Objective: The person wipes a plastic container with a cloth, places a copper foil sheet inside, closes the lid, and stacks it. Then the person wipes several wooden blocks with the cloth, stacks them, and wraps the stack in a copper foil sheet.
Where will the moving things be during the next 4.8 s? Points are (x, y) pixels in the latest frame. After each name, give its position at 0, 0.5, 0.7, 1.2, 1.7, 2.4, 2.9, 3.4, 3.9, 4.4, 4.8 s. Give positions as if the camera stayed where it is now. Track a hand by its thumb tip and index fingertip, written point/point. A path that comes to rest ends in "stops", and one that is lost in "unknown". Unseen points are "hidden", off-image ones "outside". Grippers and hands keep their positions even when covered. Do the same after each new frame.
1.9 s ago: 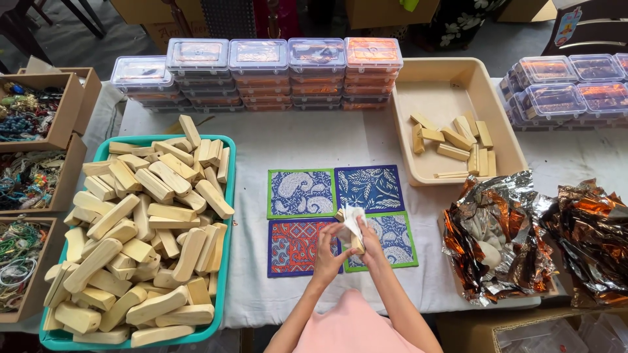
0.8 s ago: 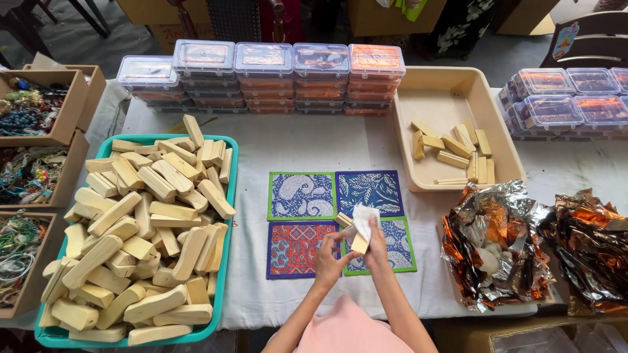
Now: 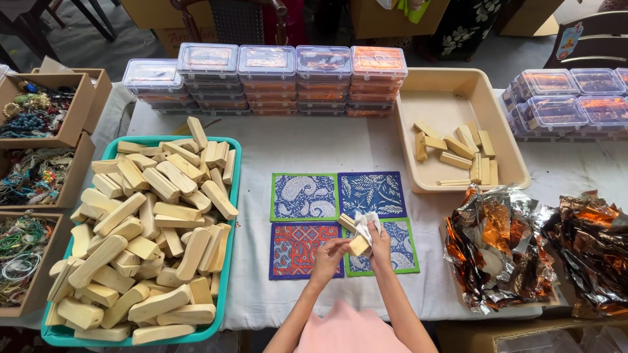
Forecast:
white wiping cloth: (367, 227) (348, 239) (348, 242) (370, 227) (343, 245) (369, 215) (352, 236) (388, 241) (356, 231) (346, 239) (349, 252)
pale wooden block: (360, 243) (338, 224) (334, 235) (355, 239) (343, 229) (330, 223) (328, 215) stops
pale wooden block: (347, 223) (347, 223) (347, 223) (347, 223) (347, 223) (347, 223) (347, 223) (359, 233) (368, 237) (360, 227) (346, 240)
left hand: (347, 245)/(348, 238) (350, 248)/(324, 223) (347, 248)/(325, 220) (352, 247)/(343, 241) (353, 252)/(320, 220) (319, 235)/(312, 231) (329, 240)/(326, 229) (341, 245)/(336, 235) (358, 250)/(349, 241) (354, 247)/(335, 226) (331, 233)/(323, 220)
right hand: (371, 222)/(366, 219) (351, 232)/(343, 232) (350, 231)/(343, 233) (372, 224)/(366, 221) (351, 235)/(343, 233) (368, 226)/(371, 209) (359, 247)/(354, 228) (406, 234)/(390, 232) (378, 227)/(357, 221) (361, 231)/(347, 229) (353, 239)/(346, 239)

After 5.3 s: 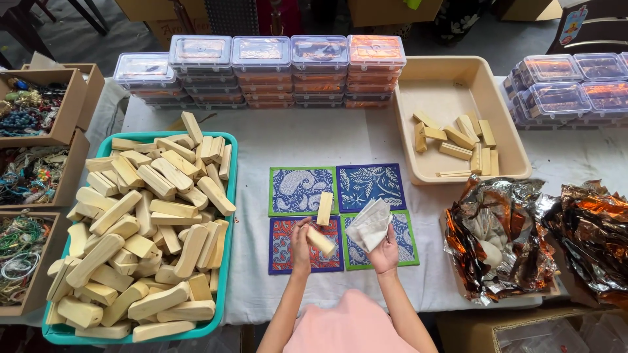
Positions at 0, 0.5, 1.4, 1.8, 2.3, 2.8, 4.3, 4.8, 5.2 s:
white wiping cloth: (370, 226) (357, 224) (365, 230) (368, 228) (355, 237) (344, 246) (364, 235) (353, 235) (348, 244)
pale wooden block: (320, 240) (337, 243) (366, 249) (367, 249) (345, 224) (333, 227) (354, 235) (359, 233) (342, 221)
left hand: (309, 225)/(310, 220) (355, 245)/(348, 243) (361, 252)/(362, 243) (367, 255)/(360, 233) (353, 247)/(353, 242) (335, 230)/(328, 217) (345, 238)/(339, 227) (358, 251)/(348, 226) (349, 244)/(328, 213)
right hand: (391, 225)/(379, 213) (383, 224)/(361, 215) (381, 222)/(367, 220) (377, 221)/(366, 219) (356, 231)/(345, 228) (351, 230)/(345, 230) (369, 225)/(362, 223) (364, 232)/(356, 223) (356, 230)/(350, 224)

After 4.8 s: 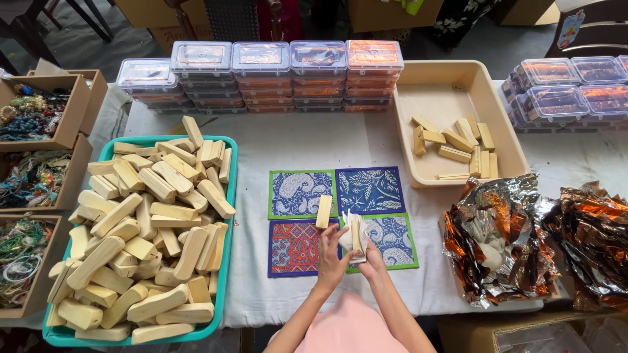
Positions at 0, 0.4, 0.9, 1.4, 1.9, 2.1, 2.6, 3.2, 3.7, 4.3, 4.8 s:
white wiping cloth: (352, 238) (345, 249) (363, 231) (337, 240) (346, 229) (347, 225) (361, 226) (350, 227) (351, 244) (420, 202) (426, 210)
pale wooden block: (324, 212) (324, 212) (324, 212) (324, 212) (324, 212) (323, 211) (336, 208) (357, 228) (345, 241) (320, 232) (324, 237)
pale wooden block: (356, 235) (339, 223) (353, 238) (334, 222) (345, 216) (345, 215) (345, 215) (345, 215) (345, 215) (345, 215) (346, 220)
left hand: (357, 254)/(347, 229) (347, 247)/(326, 216) (346, 237)/(345, 226) (343, 248)/(333, 224) (328, 234)/(322, 220) (329, 229)/(323, 212) (332, 223)/(328, 212) (359, 253)/(353, 240) (344, 252)/(341, 228) (321, 235)/(316, 231) (323, 237)/(322, 234)
right hand: (363, 234)/(355, 226) (355, 233)/(349, 227) (370, 225)/(365, 221) (349, 234)/(342, 230) (345, 249)/(340, 232) (355, 237)/(352, 227) (383, 232)/(369, 224) (369, 224)/(352, 219) (353, 239)/(349, 237) (396, 220)/(418, 202) (352, 233)/(358, 216)

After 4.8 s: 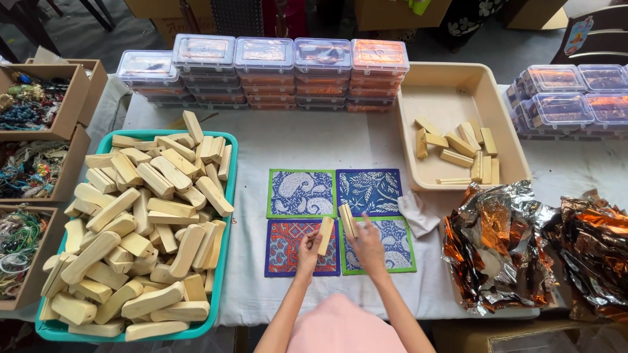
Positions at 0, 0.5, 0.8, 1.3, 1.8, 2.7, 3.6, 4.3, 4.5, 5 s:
pale wooden block: (324, 236) (323, 228) (337, 225) (347, 222) stops
left hand: (323, 236)/(321, 233) (324, 233)/(322, 226) (340, 232)/(334, 220) (341, 235)/(341, 219) (339, 237)/(339, 220) (328, 233)/(331, 217) (330, 236)/(328, 220) (330, 237)/(329, 220) (329, 236)/(329, 219) (337, 227)/(328, 212)
right hand: (352, 233)/(359, 216) (345, 235)/(353, 218) (342, 242)/(347, 224) (376, 232)/(385, 220) (362, 233)/(368, 205) (347, 232)/(347, 214) (351, 236)/(349, 217) (354, 237)/(350, 218) (355, 236)/(351, 218) (384, 252)/(386, 230)

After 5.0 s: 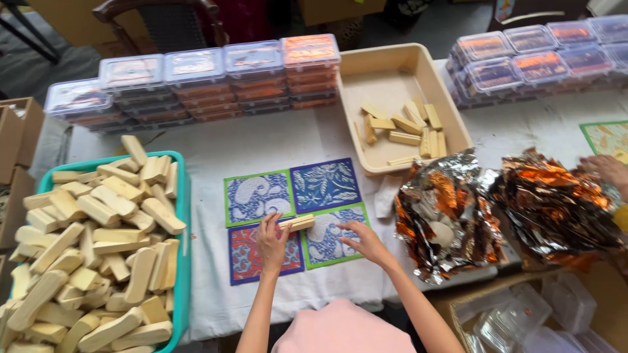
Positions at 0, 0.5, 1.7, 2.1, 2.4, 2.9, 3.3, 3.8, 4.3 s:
copper and silver foil sheet: hidden (426, 200) (436, 199) (431, 198) (377, 197) (324, 234) (293, 235) stops
left hand: (292, 228)/(281, 214) (369, 226)/(367, 218) (427, 202)/(424, 195) (406, 196)/(402, 197) (342, 209)/(339, 213) (305, 229)/(304, 233) (294, 230)/(293, 232) (305, 247)/(301, 248) (294, 238)/(294, 240)
right hand: (341, 244)/(340, 222) (443, 225)/(441, 218) (437, 243)/(443, 220) (439, 242)/(448, 218) (438, 238)/(441, 220) (401, 232)/(401, 223) (334, 242)/(333, 222) (334, 237)/(330, 210) (336, 226)/(299, 218)

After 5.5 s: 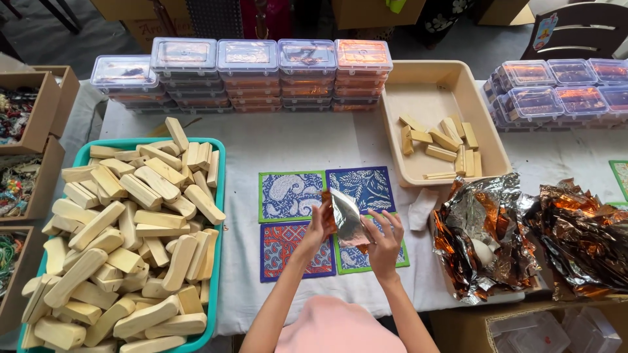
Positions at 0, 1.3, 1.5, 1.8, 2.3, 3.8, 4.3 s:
pale wooden block: hidden hidden hidden hidden (325, 228) (384, 232) (357, 228)
pale wooden block: hidden hidden hidden hidden (327, 234) (390, 231) (362, 229)
copper and silver foil sheet: (345, 220) (332, 213) (335, 213) (328, 229) (299, 196) (345, 229) (324, 223)
left hand: (315, 208)/(334, 200) (333, 212)/(340, 213) (310, 206)/(339, 206) (328, 222)/(329, 216) (301, 216)/(295, 203) (344, 234)/(352, 224) (319, 227)/(328, 223)
right hand: (370, 229)/(364, 216) (360, 236)/(354, 222) (358, 244)/(349, 231) (352, 257)/(353, 226) (334, 241)/(334, 208) (385, 240)/(386, 231) (365, 233)/(351, 227)

